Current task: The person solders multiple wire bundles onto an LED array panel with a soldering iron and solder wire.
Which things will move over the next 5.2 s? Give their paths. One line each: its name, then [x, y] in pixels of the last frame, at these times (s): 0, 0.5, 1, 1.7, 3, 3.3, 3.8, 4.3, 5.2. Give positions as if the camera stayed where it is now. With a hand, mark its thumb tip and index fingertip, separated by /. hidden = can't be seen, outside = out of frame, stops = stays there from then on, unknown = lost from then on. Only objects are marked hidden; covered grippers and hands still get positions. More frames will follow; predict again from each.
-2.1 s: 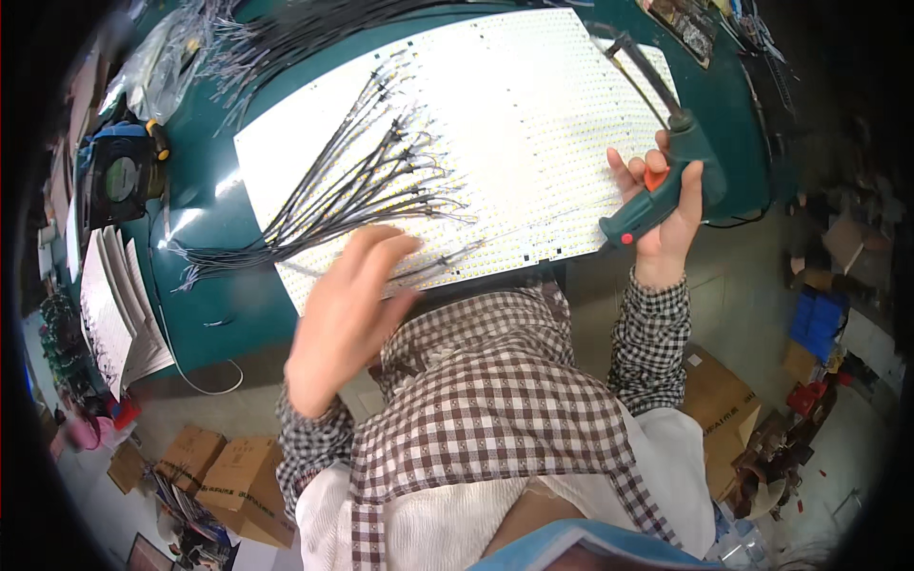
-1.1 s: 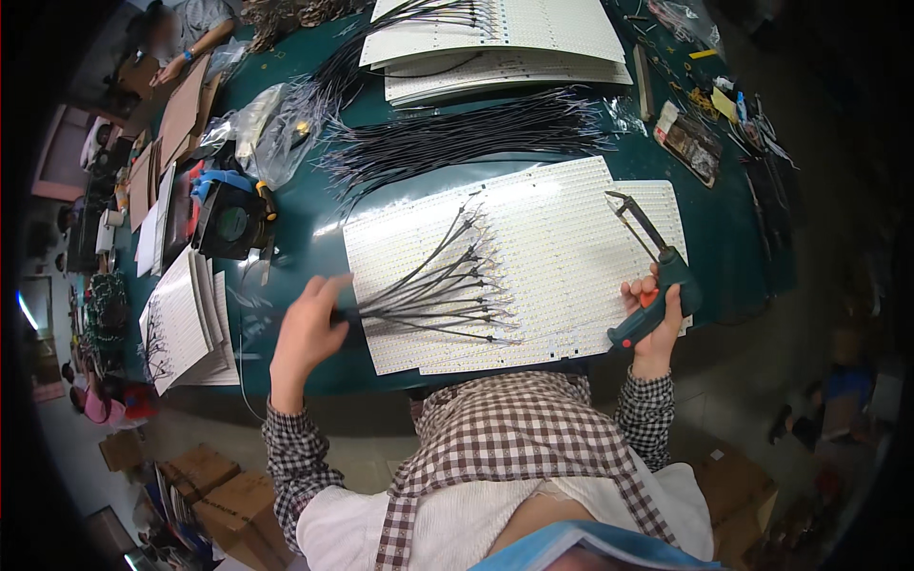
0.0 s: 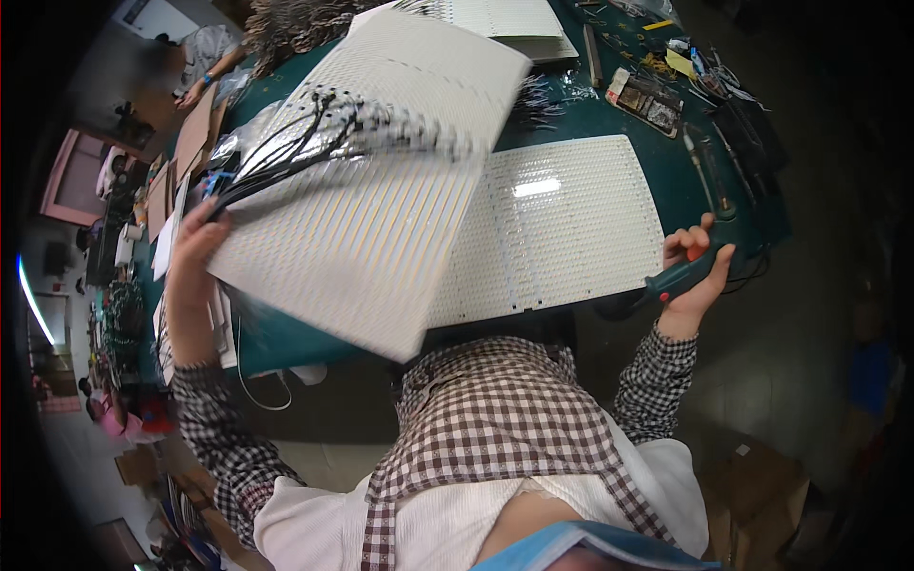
green soldering gun: [717, 236] [702, 207] [701, 229] [652, 242] [606, 153] [583, 198] [577, 225] [576, 243] [580, 246]
white LED panel: [378, 186] [393, 259] [483, 249] [477, 255] [486, 254] stops
small bundle of black wires: [278, 160] [401, 322] [492, 303] [367, 265] [399, 274] stops
left hand: [222, 235]/[230, 208] [431, 299]/[444, 300] [534, 220]/[544, 229] [301, 280]/[303, 271] [459, 195]/[455, 193] stops
right hand: [732, 252]/[703, 216] [727, 219]/[699, 185] [714, 242]/[682, 213] [653, 249]/[632, 241] [599, 162]/[598, 162] [569, 225]/[566, 212] [556, 260]/[559, 235] [547, 278]/[563, 242] [548, 281]/[565, 247]

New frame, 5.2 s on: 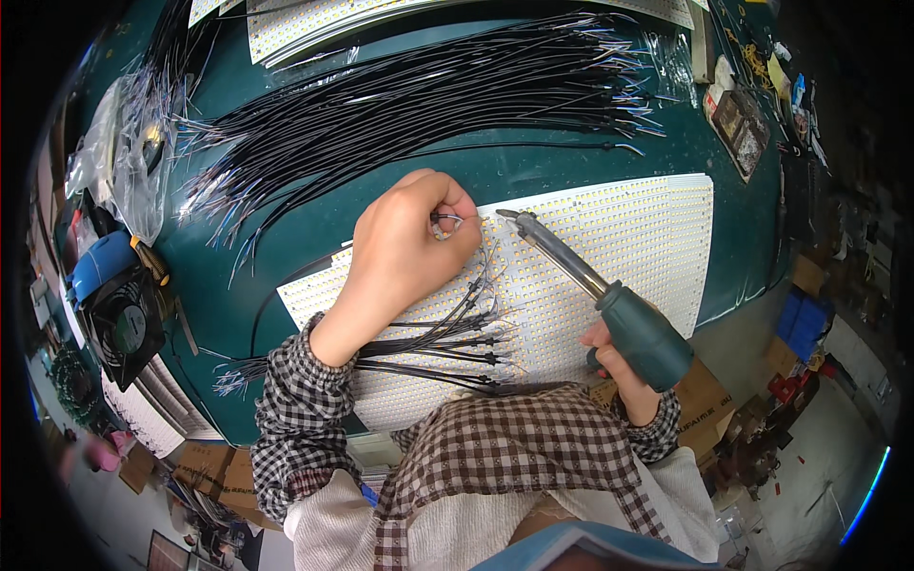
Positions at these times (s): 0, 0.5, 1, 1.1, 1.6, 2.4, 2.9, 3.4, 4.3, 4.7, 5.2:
green soldering gun: [623, 310] [630, 310] [641, 309] [641, 310] [636, 314] [614, 322] [613, 322] [619, 321] [637, 320] [636, 322] [619, 333]
left hand: [467, 223]/[460, 217] [466, 221]/[456, 206] [460, 254]/[455, 248] [466, 251]/[461, 248] [475, 243]/[463, 239] [473, 243]/[464, 240] [473, 244]/[463, 241] [473, 244]/[464, 241] [461, 268]/[458, 261] [475, 259]/[469, 255] [478, 259]/[471, 258]
right hand: [582, 351]/[602, 300] [590, 351]/[606, 304] [603, 349]/[618, 309] [600, 350]/[613, 308] [592, 352]/[610, 305] [581, 361]/[603, 310] [581, 360]/[602, 308] [579, 361]/[601, 312] [592, 355]/[612, 314] [597, 358]/[617, 314] [582, 370]/[602, 323]

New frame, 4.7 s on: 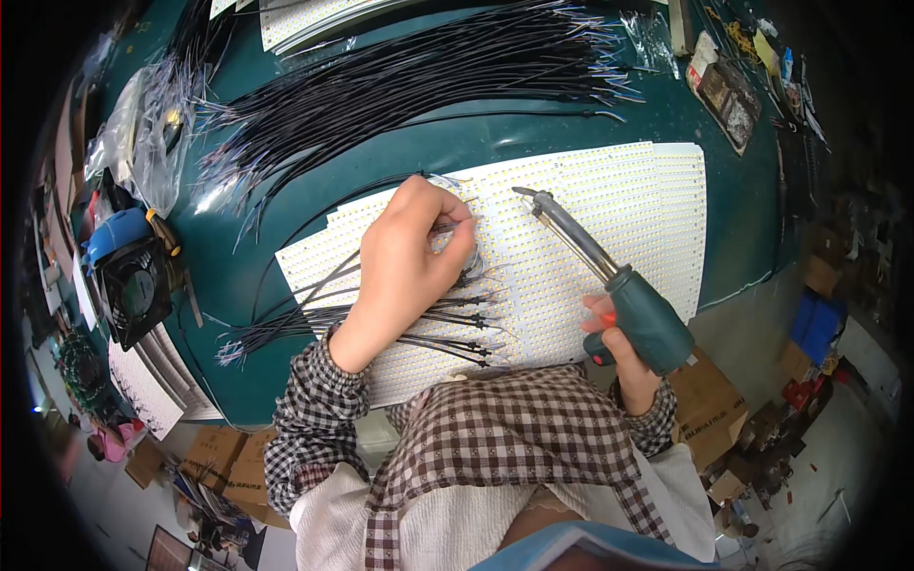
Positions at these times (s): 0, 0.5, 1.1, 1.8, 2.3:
green soldering gun: [631, 293] [614, 306] [605, 304] [618, 305] [624, 299]
left hand: [463, 226]/[456, 220] [466, 226]/[458, 223] [467, 225]/[459, 223] [465, 225]/[458, 221] [464, 269]/[454, 254]
right hand: [592, 331]/[612, 284] [577, 345]/[596, 295] [572, 344]/[593, 291] [576, 346]/[596, 298] [588, 338]/[602, 299]

